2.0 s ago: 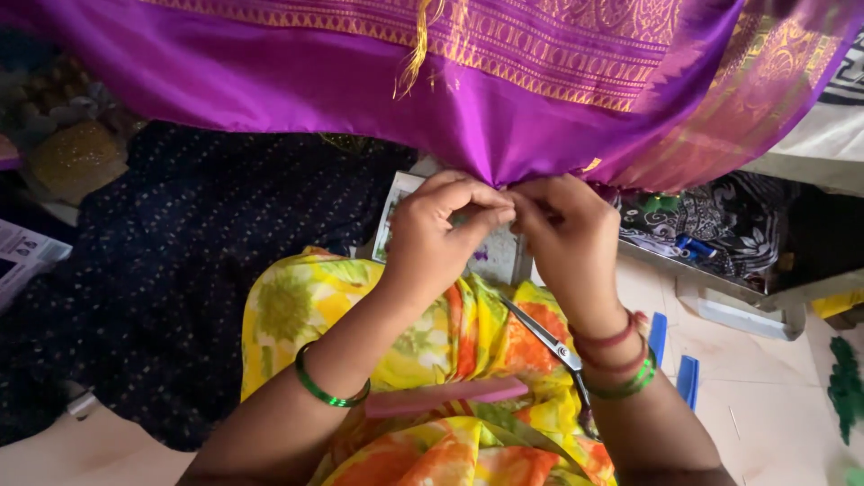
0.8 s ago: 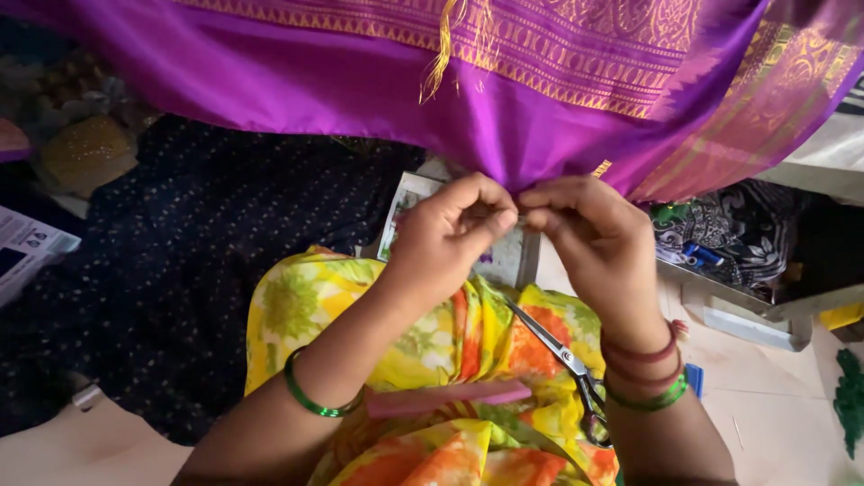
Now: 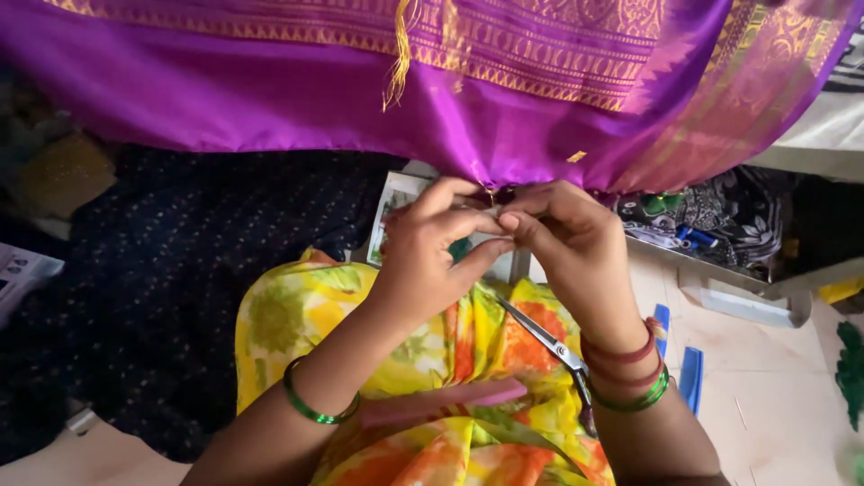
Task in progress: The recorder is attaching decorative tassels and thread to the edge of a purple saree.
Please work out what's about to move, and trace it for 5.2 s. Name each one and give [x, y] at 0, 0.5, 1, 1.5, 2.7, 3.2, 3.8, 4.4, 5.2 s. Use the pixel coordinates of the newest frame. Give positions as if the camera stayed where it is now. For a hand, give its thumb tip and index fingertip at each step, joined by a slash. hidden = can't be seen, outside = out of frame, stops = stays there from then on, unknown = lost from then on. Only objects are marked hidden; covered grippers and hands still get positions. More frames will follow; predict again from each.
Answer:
left hand: [510, 243]/[503, 222] [476, 183]/[454, 154] [490, 180]/[492, 189] [468, 175]/[466, 179] [470, 180]/[456, 189] [498, 212]/[498, 205] [475, 202]/[477, 199] [493, 211]/[491, 209] [475, 186]/[466, 195]
right hand: [510, 221]/[508, 220] [567, 193]/[561, 182] [521, 207]/[517, 189] [510, 210]/[511, 196] [533, 219]/[503, 208] [514, 236]/[513, 219] [497, 195]/[495, 184] [526, 218]/[516, 199] [535, 212]/[553, 212]

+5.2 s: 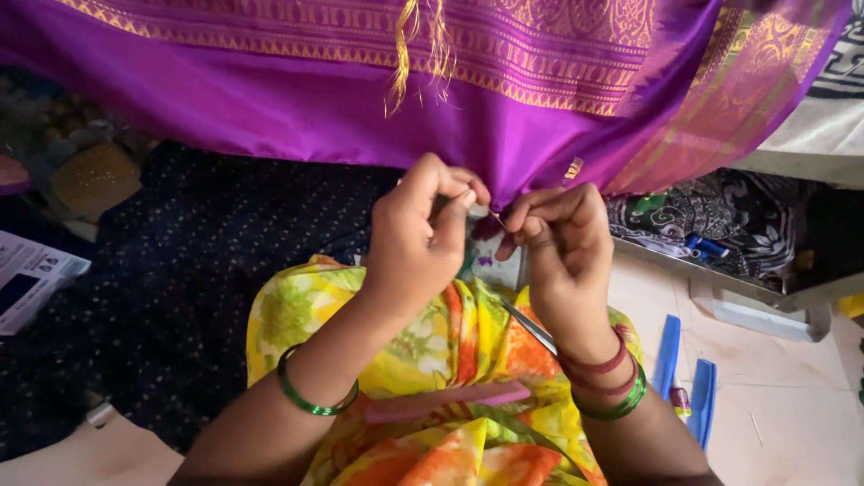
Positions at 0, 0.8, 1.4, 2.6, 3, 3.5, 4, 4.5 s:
purple saree with gold border: [486, 84] [488, 102] stops
black-handled scissors: [543, 337] [576, 364] [594, 359] [620, 278] [575, 246] [568, 253] [563, 397] [541, 405]
small purple thread tuft on needle: hidden hidden hidden hidden hidden [481, 233] [459, 240] [480, 239]
left hand: [468, 189]/[460, 198] [485, 194]/[479, 195] [470, 213]/[464, 219] [486, 208]/[495, 211] [480, 211]/[491, 213] [478, 219]/[487, 222] [453, 230]/[465, 233] [469, 231]/[477, 226]
right hand: [527, 215]/[545, 215] [597, 420]/[600, 386] [599, 423]/[618, 407] [639, 351]/[673, 316] [608, 316]/[653, 277] [584, 314]/[635, 285] [610, 444]/[605, 421] [507, 274]/[500, 258]

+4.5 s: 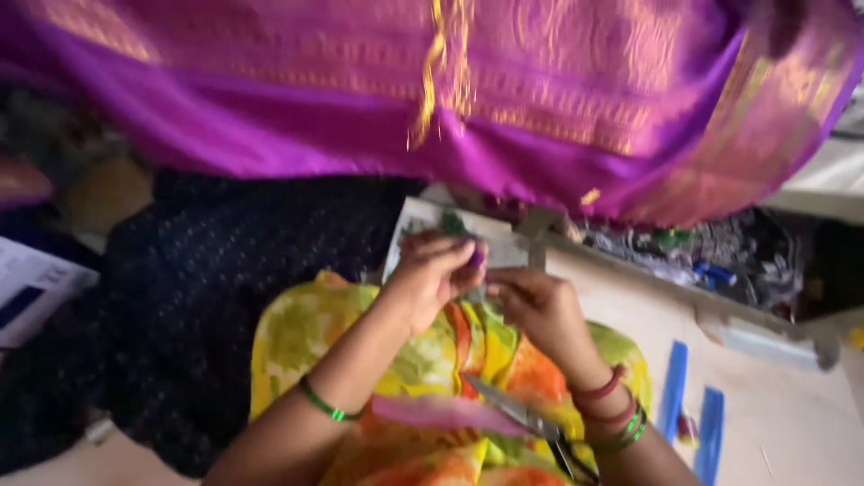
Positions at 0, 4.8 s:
small purple thread tuft on needle: [477, 257] outside
left hand: [465, 249]/[473, 244] [853, 0]/outside
right hand: [502, 291]/[496, 275] outside

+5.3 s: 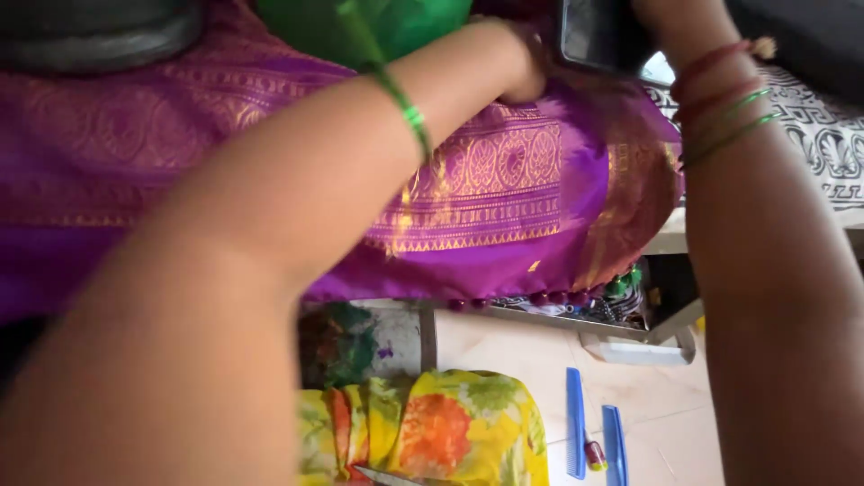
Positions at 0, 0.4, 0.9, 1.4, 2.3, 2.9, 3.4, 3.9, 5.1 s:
purple saree with gold border: [466, 209] [466, 209] [466, 209] [408, 224] [415, 266] [415, 266] [415, 266] [419, 277] [348, 298]
small purple thread tuft on needle: [701, 77] [679, 146] [644, 256] [666, 272] [605, 356] [528, 373] [494, 360] [553, 427] outside
left hand: [543, 85]/[540, 60] [428, 200]/[433, 153] [391, 313]/[399, 286] [416, 269]/[447, 280] [472, 324]/[472, 319] [426, 364]/[423, 339] [441, 359]/[447, 340] [449, 293]/[469, 315] [397, 374]/[394, 370]

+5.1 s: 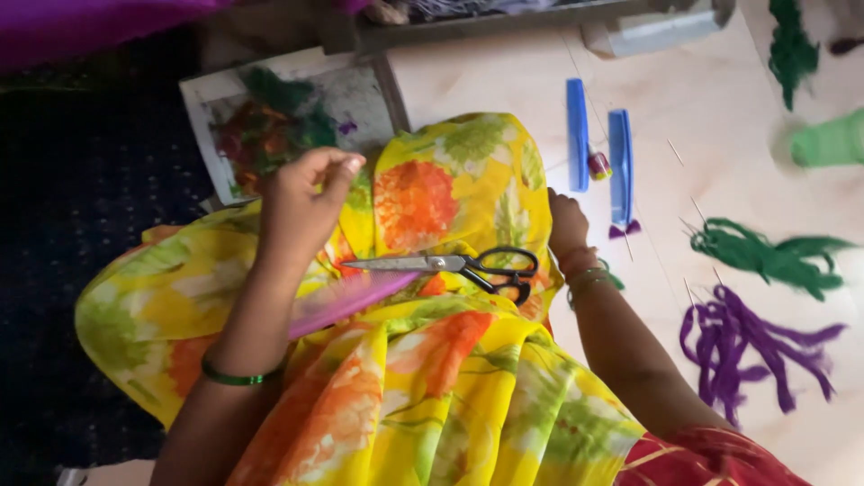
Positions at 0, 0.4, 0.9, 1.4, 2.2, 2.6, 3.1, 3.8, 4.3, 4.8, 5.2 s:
pink comb: [354, 301] [354, 301] [354, 301] [354, 301] [298, 310] [328, 231] [600, 156] [589, 128] [500, 133] [527, 112] [585, 113]
green thread bundle on needle: [605, 277] [537, 269] [277, 228] [432, 181] [168, 174] [276, 165] [514, 147] [486, 132] [447, 147] [460, 138] [462, 153]
left hand: [354, 163]/[352, 159] [310, 162]/[314, 164] [428, 191]/[427, 179] [342, 198]/[338, 187] [111, 150]/[110, 139] [336, 171]/[348, 165] [406, 171]/[418, 178] [431, 218]/[435, 227] [410, 209]/[416, 217] [415, 215]/[422, 221] [408, 222]/[413, 230]
right hand: [542, 208]/[549, 204] [585, 175]/[599, 164] [450, 140]/[455, 132] [490, 130]/[489, 121] [347, 311]/[305, 291] [373, 269]/[359, 261] [599, 167]/[591, 167] [571, 158]/[585, 136] [537, 168]/[545, 165] [531, 162]/[537, 149] [569, 169]/[572, 155]

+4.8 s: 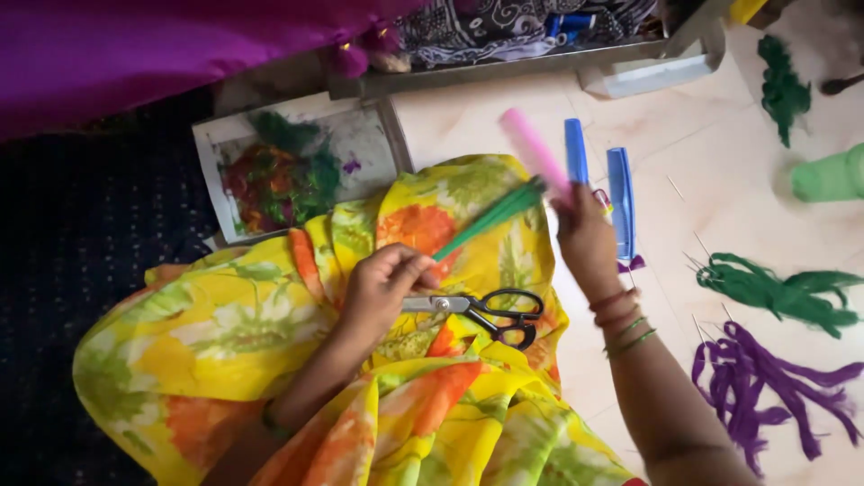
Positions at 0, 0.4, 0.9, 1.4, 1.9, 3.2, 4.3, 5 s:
pink comb: [540, 159] [596, 160] [470, 232] [573, 170] [509, 199] [465, 325] [413, 323] [413, 323]
green thread bundle on needle: [491, 219] [490, 228] [497, 224] [489, 230] [472, 237] [238, 198] [605, 149] [461, 230]
left hand: [428, 259]/[434, 265] [420, 265]/[425, 273] [414, 266]/[417, 271] [414, 269]/[418, 275] [404, 267]/[410, 272] [242, 224]/[241, 233] [427, 208]/[411, 185] [370, 242]/[355, 241]
right hand: [544, 208]/[549, 196] [580, 214]/[584, 200] [543, 240]/[546, 228] [570, 229]/[568, 219] [541, 244]/[546, 231] [533, 271]/[522, 259] outside [639, 180]/[627, 179]

